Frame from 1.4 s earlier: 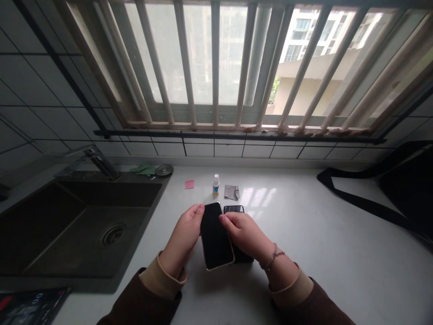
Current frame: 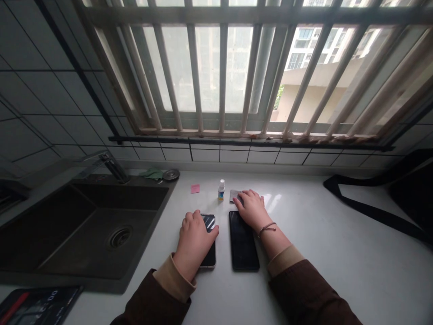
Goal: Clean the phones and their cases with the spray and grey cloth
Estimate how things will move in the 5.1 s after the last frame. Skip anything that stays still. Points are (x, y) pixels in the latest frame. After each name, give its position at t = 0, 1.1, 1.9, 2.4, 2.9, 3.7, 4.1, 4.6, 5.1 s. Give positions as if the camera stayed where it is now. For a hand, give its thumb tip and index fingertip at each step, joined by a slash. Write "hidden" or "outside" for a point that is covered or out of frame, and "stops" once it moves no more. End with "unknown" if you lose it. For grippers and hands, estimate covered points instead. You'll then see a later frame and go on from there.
small grey cloth: (236, 197) (225, 217) (222, 213) (220, 214) (225, 217) (232, 220) (232, 224) (232, 227) (232, 228)
left hand: (213, 225)/(201, 213) (222, 215)/(224, 215) (221, 215)/(223, 214) (220, 216)/(221, 214) (222, 217)/(223, 219) (227, 218)/(227, 218) (227, 219)/(230, 221) (227, 221)/(229, 225) (230, 222)/(229, 224)
right hand: (235, 198)/(236, 196) (234, 218)/(234, 208) (230, 220)/(235, 216) (227, 225)/(227, 219) (235, 210)/(232, 213) (232, 217)/(232, 220) (233, 223)/(230, 217) (234, 218)/(231, 218) (229, 223)/(230, 226)

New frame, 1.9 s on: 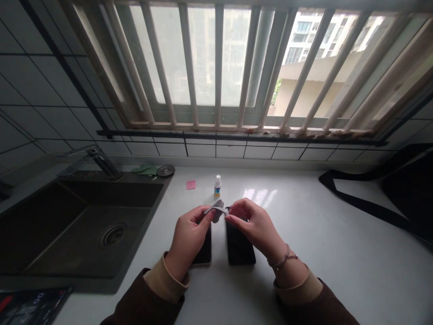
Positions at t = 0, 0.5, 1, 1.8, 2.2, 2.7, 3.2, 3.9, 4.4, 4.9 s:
small grey cloth: (217, 210) (215, 211) (220, 214) (228, 217) (228, 221) (228, 224) (228, 226) (228, 233) (227, 225) (227, 221)
left hand: (217, 212)/(219, 211) (216, 213)/(217, 211) (218, 214)/(219, 216) (223, 215)/(224, 215) (223, 216)/(226, 218) (223, 218)/(225, 223) (226, 219)/(225, 221) (227, 224)/(226, 228) (228, 224)/(226, 223) (220, 213)/(223, 216)
right hand: (226, 217)/(231, 213) (222, 222)/(223, 216) (232, 206)/(229, 210) (228, 214)/(228, 217) (229, 220)/(226, 214) (230, 215)/(227, 215) (225, 220)/(226, 223) (225, 219)/(223, 215) (229, 215)/(230, 219) (233, 210)/(234, 215)

